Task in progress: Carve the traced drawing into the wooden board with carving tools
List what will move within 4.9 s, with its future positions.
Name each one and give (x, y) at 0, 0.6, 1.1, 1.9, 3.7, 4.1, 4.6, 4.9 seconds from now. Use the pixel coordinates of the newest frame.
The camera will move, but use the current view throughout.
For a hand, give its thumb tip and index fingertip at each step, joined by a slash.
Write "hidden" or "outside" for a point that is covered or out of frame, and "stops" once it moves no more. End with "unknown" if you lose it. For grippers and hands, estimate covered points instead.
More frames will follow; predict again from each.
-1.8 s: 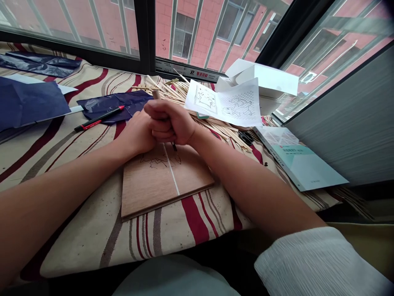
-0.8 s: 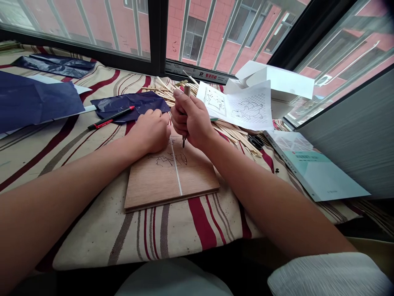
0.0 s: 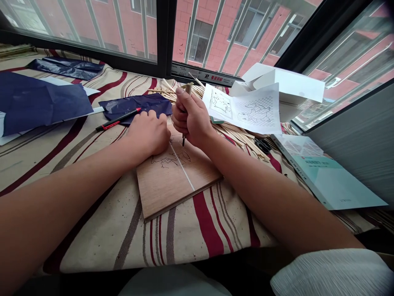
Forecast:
wood-handled carving tool: (186, 115) (185, 115) (178, 116) (183, 115) (172, 117) (178, 115) (177, 119) (181, 115)
right hand: (173, 68)/(188, 107) (170, 71)/(184, 104) (154, 90)/(174, 113) (172, 76)/(186, 108) (150, 92)/(171, 114) (159, 90)/(174, 112) (163, 82)/(179, 110) (165, 72)/(181, 109)

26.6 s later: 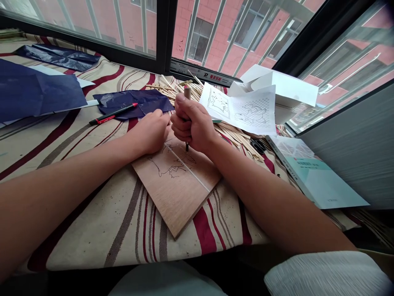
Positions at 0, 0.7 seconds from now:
right hand: (171, 88)/(189, 119) (177, 81)/(189, 113)

